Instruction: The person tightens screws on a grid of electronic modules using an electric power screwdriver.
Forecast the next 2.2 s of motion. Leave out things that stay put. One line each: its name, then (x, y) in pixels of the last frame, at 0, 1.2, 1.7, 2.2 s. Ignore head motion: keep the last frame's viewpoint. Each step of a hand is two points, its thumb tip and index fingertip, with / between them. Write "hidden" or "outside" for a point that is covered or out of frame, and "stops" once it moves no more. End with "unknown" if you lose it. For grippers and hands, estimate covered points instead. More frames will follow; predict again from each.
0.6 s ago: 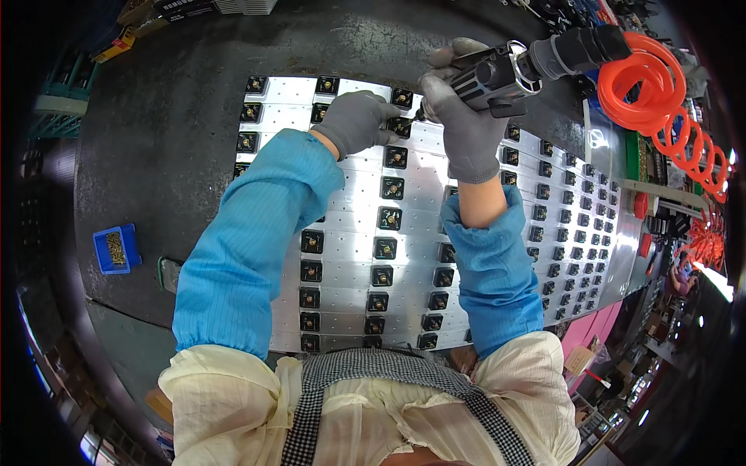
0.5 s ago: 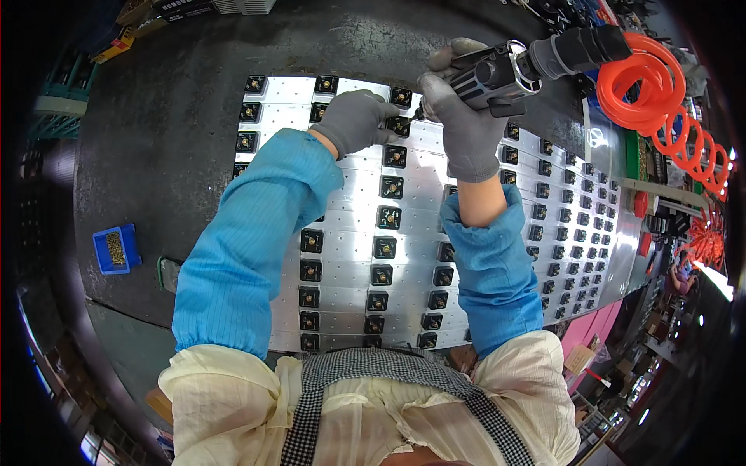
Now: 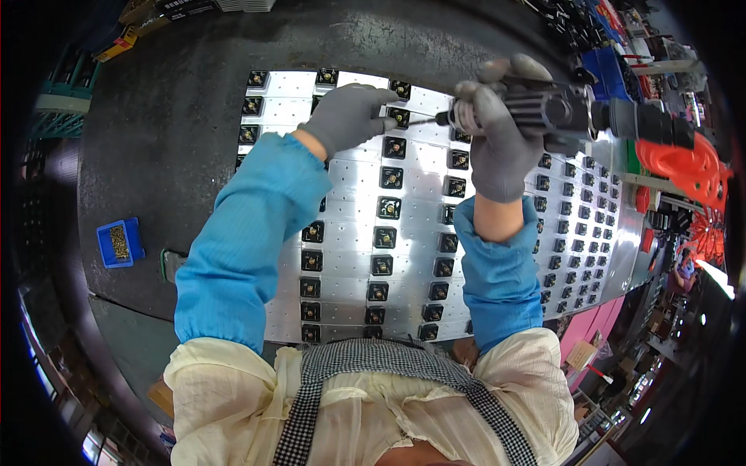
black and silver power screwdriver: (539, 112) (499, 128) (487, 119) (483, 114)
left hand: (391, 129)/(396, 102) (389, 158)/(395, 134) stops
right hand: (481, 96)/(512, 55) (428, 121)/(455, 85) (420, 116)/(450, 77) (417, 114)/(447, 74)

